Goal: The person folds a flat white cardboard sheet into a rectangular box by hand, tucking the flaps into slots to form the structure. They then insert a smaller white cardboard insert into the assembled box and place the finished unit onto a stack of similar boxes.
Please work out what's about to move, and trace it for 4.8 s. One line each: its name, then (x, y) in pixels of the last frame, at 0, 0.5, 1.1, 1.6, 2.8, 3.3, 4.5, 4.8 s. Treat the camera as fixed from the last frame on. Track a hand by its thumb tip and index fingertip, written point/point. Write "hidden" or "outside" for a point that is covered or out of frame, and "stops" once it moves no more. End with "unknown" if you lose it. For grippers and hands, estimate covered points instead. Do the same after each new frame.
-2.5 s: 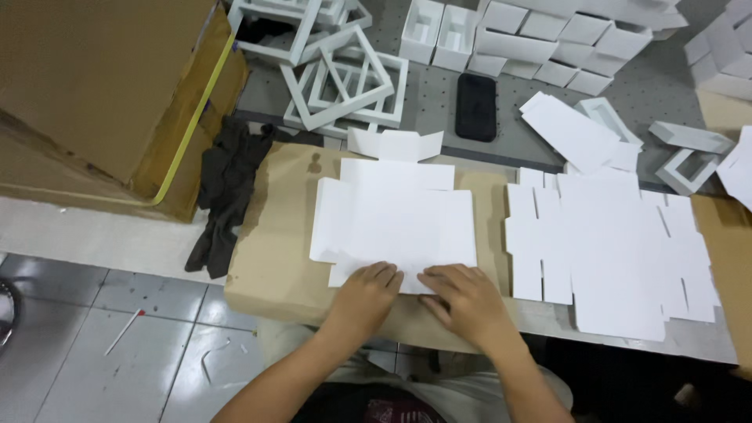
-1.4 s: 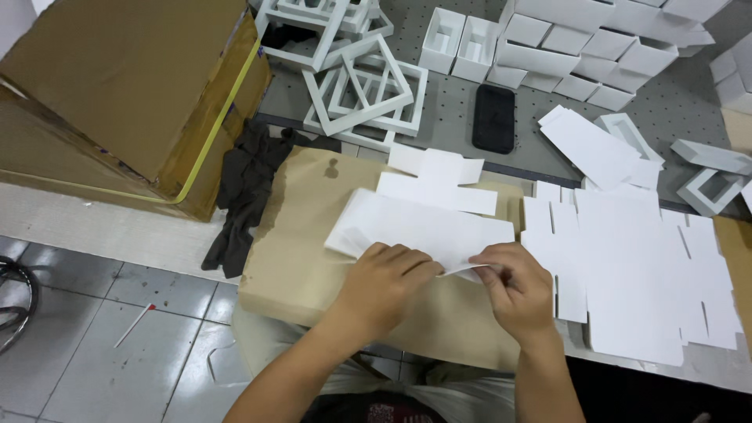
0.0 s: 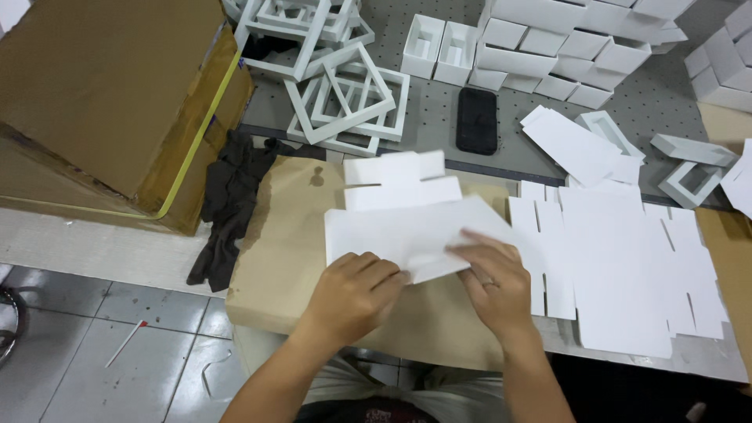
white cardboard box blank: (411, 229) (376, 251) (380, 278) (380, 278) (391, 277) (391, 276) (394, 282) (394, 281)
left hand: (398, 275)/(402, 282) (451, 343)/(443, 305) (433, 329)/(432, 278) (437, 331)/(433, 274) (349, 272)/(350, 270) (329, 272)/(333, 252) (342, 260)/(351, 244) (345, 262)/(357, 247)
right hand: (452, 258)/(452, 253) (458, 291)/(446, 291) (450, 287)/(454, 280) (444, 276)/(445, 275) (462, 314)/(441, 307) (460, 284)/(457, 265) (420, 255)/(422, 251) (421, 251)/(425, 247)

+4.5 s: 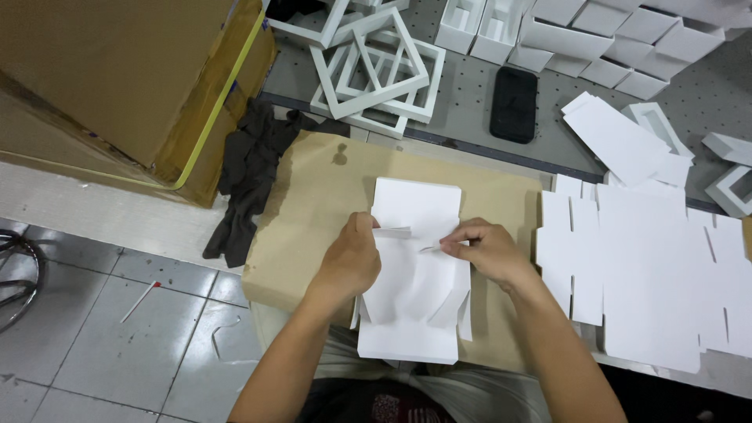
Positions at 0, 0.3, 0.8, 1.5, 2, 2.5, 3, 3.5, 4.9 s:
white cardboard box blank: (412, 273) (413, 271) (414, 286) (414, 289) (418, 295) (420, 295) (424, 297) (439, 269) (429, 313)
left hand: (360, 246)/(371, 229) (364, 248)/(376, 232) (367, 255)/(362, 216) (378, 262)/(358, 219) (385, 284)/(388, 232) (387, 245)/(391, 248) (385, 245)/(392, 253) (417, 230)/(416, 242) (393, 271)/(404, 271)
right hand: (442, 247)/(444, 242) (444, 242)/(447, 238) (446, 239)/(450, 235) (450, 258)/(451, 254) (451, 255)/(443, 240) (454, 247)/(441, 241) (464, 241)/(453, 246) (468, 259)/(492, 198) (464, 260)/(451, 230)

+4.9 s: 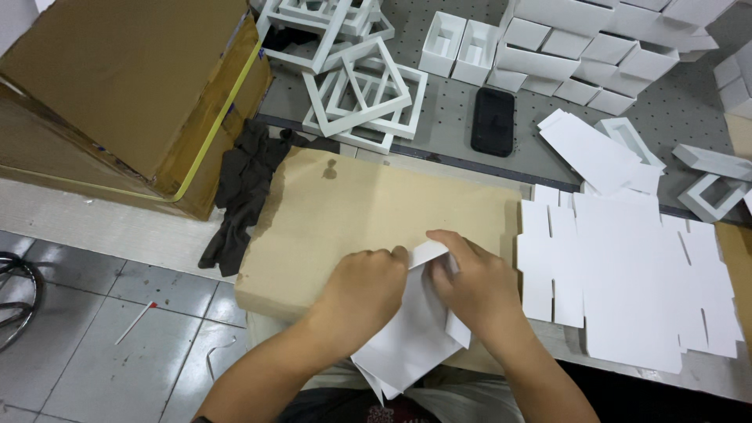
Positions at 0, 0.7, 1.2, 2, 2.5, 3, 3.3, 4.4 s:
white cardboard box blank: (414, 315) (409, 310) (413, 300) (413, 303) (415, 298) (435, 307) (441, 225) (418, 268)
left hand: (380, 275)/(390, 275) (387, 272)/(394, 260) (381, 259)/(392, 255) (400, 248)/(399, 251) (408, 252)/(424, 214) (407, 275)/(413, 241) (387, 230)/(383, 178) (377, 259)/(386, 251)
right hand: (446, 263)/(433, 235) (427, 271)/(411, 244) (452, 253)/(440, 230) (457, 262)/(440, 237) (445, 254)/(436, 236) (481, 268)/(454, 263) (486, 229)/(501, 215) (455, 254)/(449, 255)

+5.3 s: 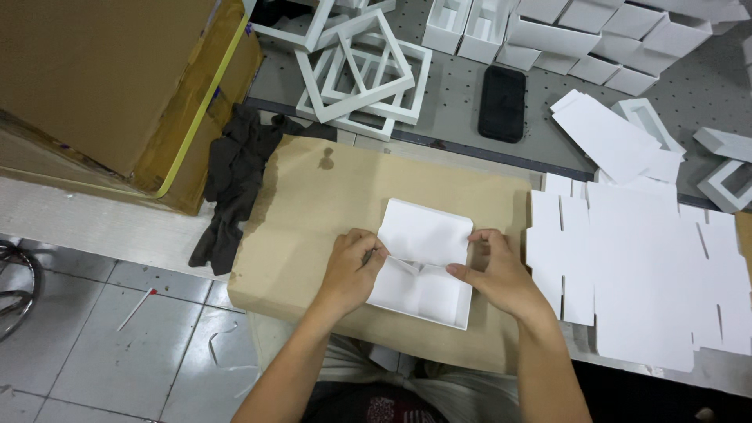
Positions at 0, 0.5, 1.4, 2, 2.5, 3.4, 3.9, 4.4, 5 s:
white cardboard box blank: (423, 266) (422, 284) (417, 293) (418, 294) (422, 294) (421, 293) stops
left hand: (382, 250)/(385, 258) (383, 248)/(373, 220) (400, 316)/(380, 244) (387, 260)/(401, 250) (389, 279)/(374, 236) (371, 285)/(381, 254) (381, 296)/(382, 265) (386, 263)/(388, 265) (390, 321)/(372, 252)
right hand: (444, 264)/(470, 240) (453, 269)/(450, 268) (450, 294)/(445, 285) (448, 289)/(439, 261) (457, 278)/(443, 267) (447, 278)/(440, 274) (449, 295)/(439, 290) (428, 317)/(431, 283) (435, 277)/(435, 267)

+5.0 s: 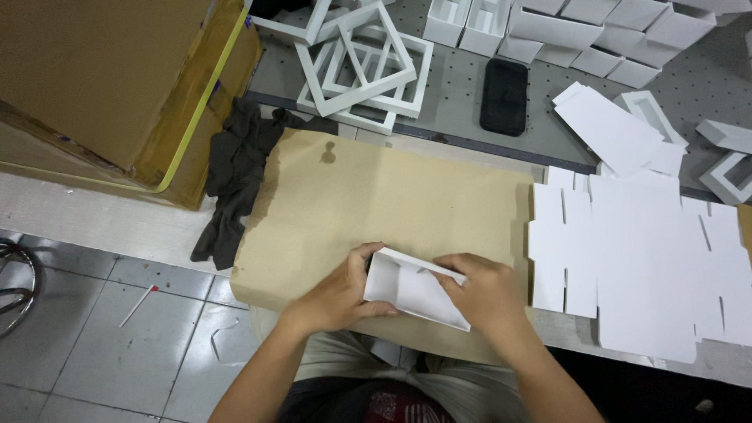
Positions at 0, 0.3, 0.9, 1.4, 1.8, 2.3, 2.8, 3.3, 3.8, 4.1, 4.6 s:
left hand: (393, 315)/(375, 247) (395, 313)/(380, 250) (395, 315)/(383, 249) (392, 314)/(386, 254) (394, 315)/(383, 261) (391, 266)/(383, 260) (392, 257)/(407, 247) (401, 271)/(404, 253) (394, 272)/(404, 252) (406, 269)/(407, 267) (423, 267)/(417, 268)
right hand: (438, 271)/(438, 261) (436, 306)/(431, 308) (439, 270)/(419, 263) (462, 264)/(465, 272) (456, 274)/(453, 275) (451, 291)/(449, 290) (462, 290)/(465, 258) (460, 285)/(460, 269) (462, 292)/(459, 274) (461, 287)/(449, 273) (466, 280)/(459, 278)

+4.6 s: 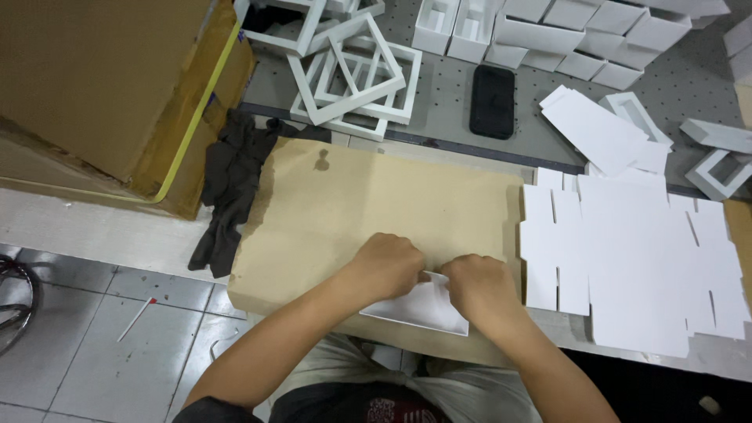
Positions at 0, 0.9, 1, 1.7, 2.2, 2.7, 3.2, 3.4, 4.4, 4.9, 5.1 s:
white cardboard box blank: (418, 301) (426, 291) (431, 280) (423, 293) (417, 296) (416, 300) (428, 276) (411, 280) (418, 292) stops
left hand: (416, 270)/(410, 271) (401, 268)/(409, 266) (400, 264)/(409, 261) (393, 278)/(404, 250) (383, 277)/(399, 267) (381, 281)/(398, 269) (365, 268)/(374, 248) (364, 262)/(369, 257) (391, 251)/(394, 245) (387, 255)/(392, 249) (391, 254)/(409, 230)
right hand: (459, 282)/(452, 281) (479, 272)/(457, 253) (459, 269)/(478, 223) (466, 266)/(455, 225) (467, 262)/(453, 238) (464, 265)/(451, 245) (476, 258)/(477, 239) (422, 285)/(435, 249) (445, 271)/(433, 239) (445, 274)/(430, 242) (441, 275)/(432, 242)

